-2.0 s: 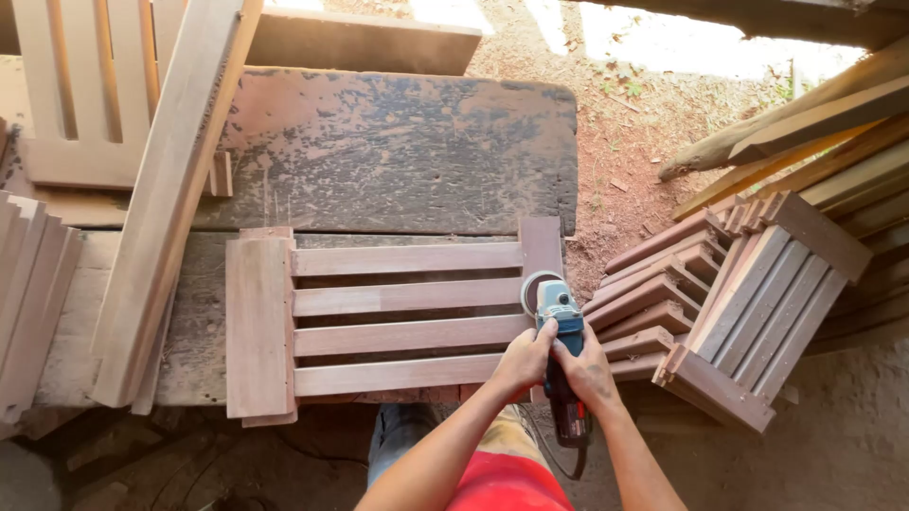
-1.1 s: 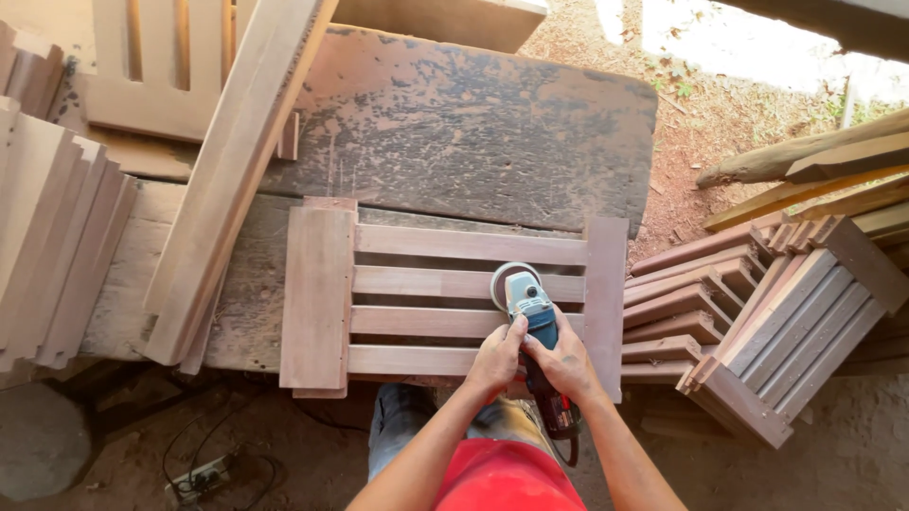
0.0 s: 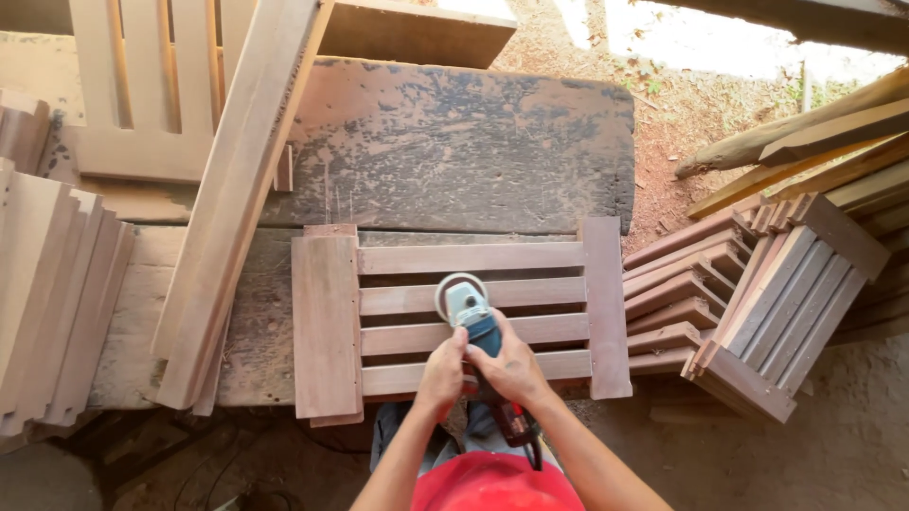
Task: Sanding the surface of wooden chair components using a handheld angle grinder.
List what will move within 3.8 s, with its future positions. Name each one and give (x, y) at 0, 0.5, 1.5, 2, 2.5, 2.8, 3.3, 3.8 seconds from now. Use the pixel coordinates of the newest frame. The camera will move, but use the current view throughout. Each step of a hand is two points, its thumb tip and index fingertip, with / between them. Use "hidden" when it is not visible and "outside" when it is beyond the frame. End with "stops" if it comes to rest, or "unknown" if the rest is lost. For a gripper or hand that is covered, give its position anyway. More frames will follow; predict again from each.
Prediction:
blue and silver angle grinder: (481, 336) (579, 342) (492, 348) (537, 349) (628, 343) (634, 316) (594, 298) (545, 293)
left hand: (456, 333)/(478, 349) (572, 322)/(567, 347) (465, 347)/(485, 367) (510, 341)/(528, 360) (611, 327)/(611, 352) (622, 298)/(612, 323) (585, 281)/(579, 308) (531, 282)/(535, 304)
right hand: (469, 351)/(483, 311) (560, 340)/(578, 316) (482, 366)/(499, 322) (528, 361)/(546, 323) (617, 347)/(634, 314) (619, 311)/(633, 291) (578, 295)/(597, 269) (525, 291)/(545, 260)

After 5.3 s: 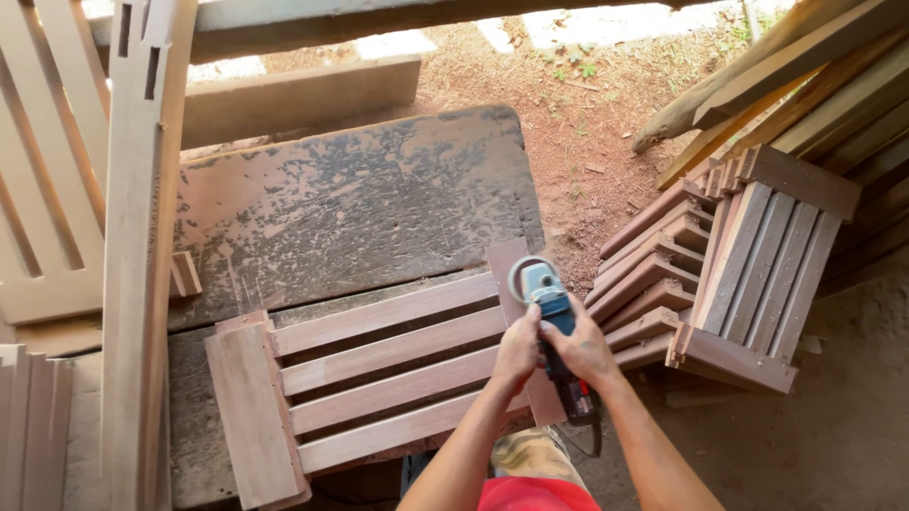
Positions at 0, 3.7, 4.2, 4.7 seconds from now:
blue and silver angle grinder: (555, 319) hidden hidden (649, 440)
slatted wooden chair panel: (389, 370) (401, 300) (407, 276) (389, 264)
left hand: (542, 303)/(551, 324) (406, 353)/(413, 333) (370, 313)/(378, 305) (490, 409)/(438, 356)

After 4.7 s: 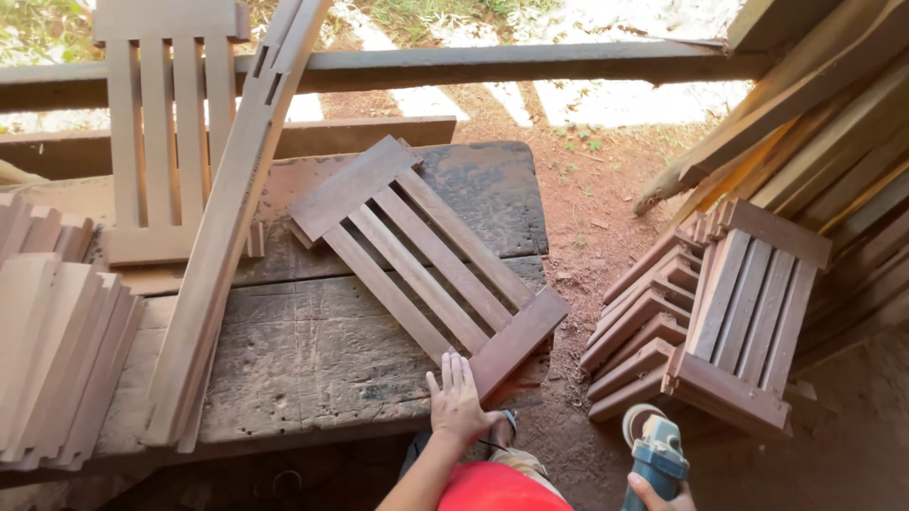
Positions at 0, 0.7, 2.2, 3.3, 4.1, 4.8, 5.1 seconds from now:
blue and silver angle grinder: (658, 464) (587, 386) (499, 391) (457, 402) (426, 413) (424, 412) (433, 408)
slatted wooden chair panel: (426, 270) (398, 287) (383, 280) stops
left hand: (504, 415)/(460, 357) (455, 420)/(430, 380) (482, 382)/(510, 390) (433, 399)/(466, 402) (405, 412)/(435, 405) (403, 419)/(431, 410) (411, 413)/(442, 408)
right hand: (638, 482)/(648, 464) (581, 414)/(584, 386) (488, 409)/(492, 376) (449, 425)/(455, 383) (416, 436)/(420, 389) (415, 433)/(423, 390) (423, 431)/(432, 387)

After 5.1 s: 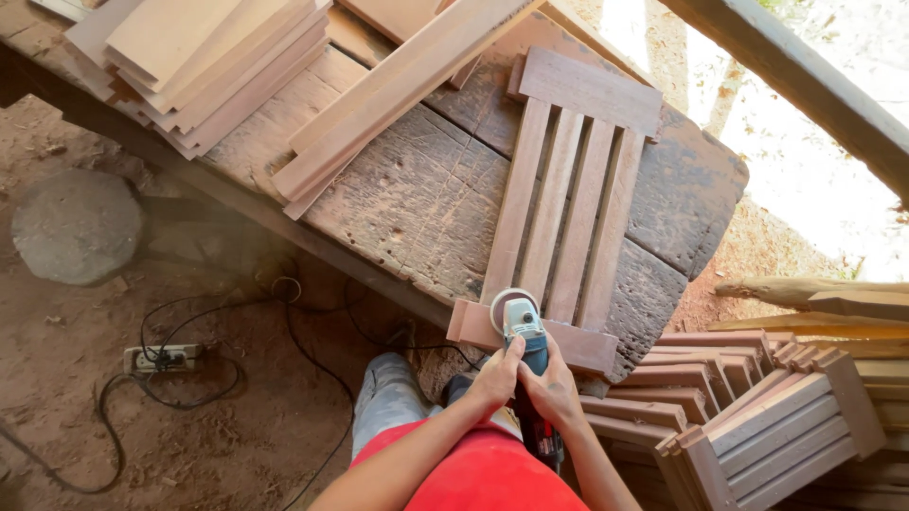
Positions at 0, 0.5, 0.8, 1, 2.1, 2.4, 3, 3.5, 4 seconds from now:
blue and silver angle grinder: (531, 351) (527, 352) (523, 350) (536, 357) (618, 389) (641, 401) (595, 399) (547, 379) (507, 361)
left hand: (516, 341)/(531, 354) (510, 341)/(527, 349) (508, 342)/(523, 353) (522, 348)/(535, 359) (628, 377)/(619, 400) (641, 381)/(638, 432) (593, 386)/(580, 403) (539, 372)/(540, 388) (491, 354)/(504, 369)
right hand: (517, 364)/(537, 333) (514, 363)/(536, 331) (513, 363)/(531, 330) (525, 370)/(545, 339) (600, 389)/(617, 359) (627, 402)/(645, 379) (588, 407)/(598, 380) (540, 391)/(553, 360) (501, 376)/(514, 339)

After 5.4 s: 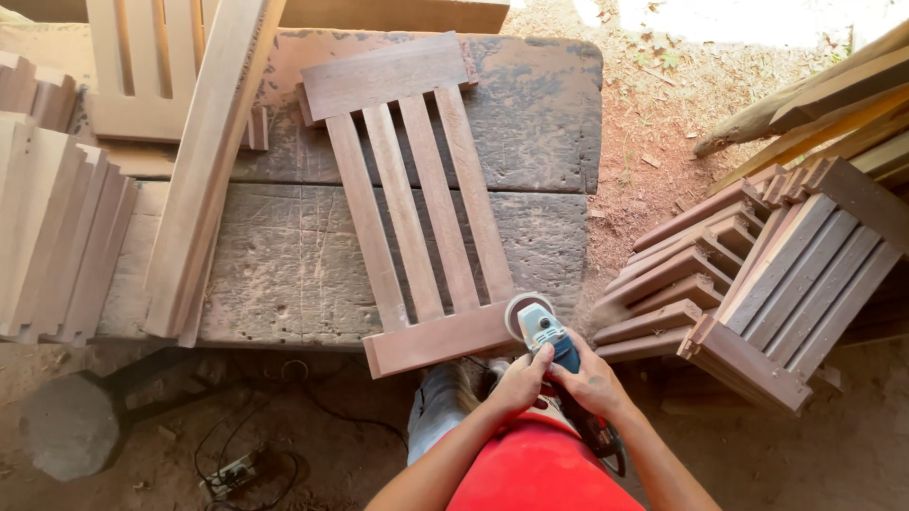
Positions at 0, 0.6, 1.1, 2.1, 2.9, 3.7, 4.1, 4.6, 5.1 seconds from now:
blue and silver angle grinder: (558, 351) (546, 346) (513, 348) (468, 350) (465, 358) (564, 344) (558, 357) (501, 365) (473, 363)
left hand: (546, 347)/(556, 365) (527, 343)/(540, 361) (502, 340)/(512, 365) (457, 345)/(474, 367) (444, 358)/(467, 369) (545, 340)/(561, 363) (541, 352)/(553, 376) (479, 367)/(500, 387) (448, 367)/(475, 387)
right hand: (552, 368)/(560, 331) (537, 363)/(548, 329) (489, 359)/(512, 319) (442, 368)/(462, 324) (450, 376)/(456, 337) (556, 359)/(561, 326) (553, 373)/(561, 337) (497, 385)/(505, 340) (468, 383)/(479, 336)

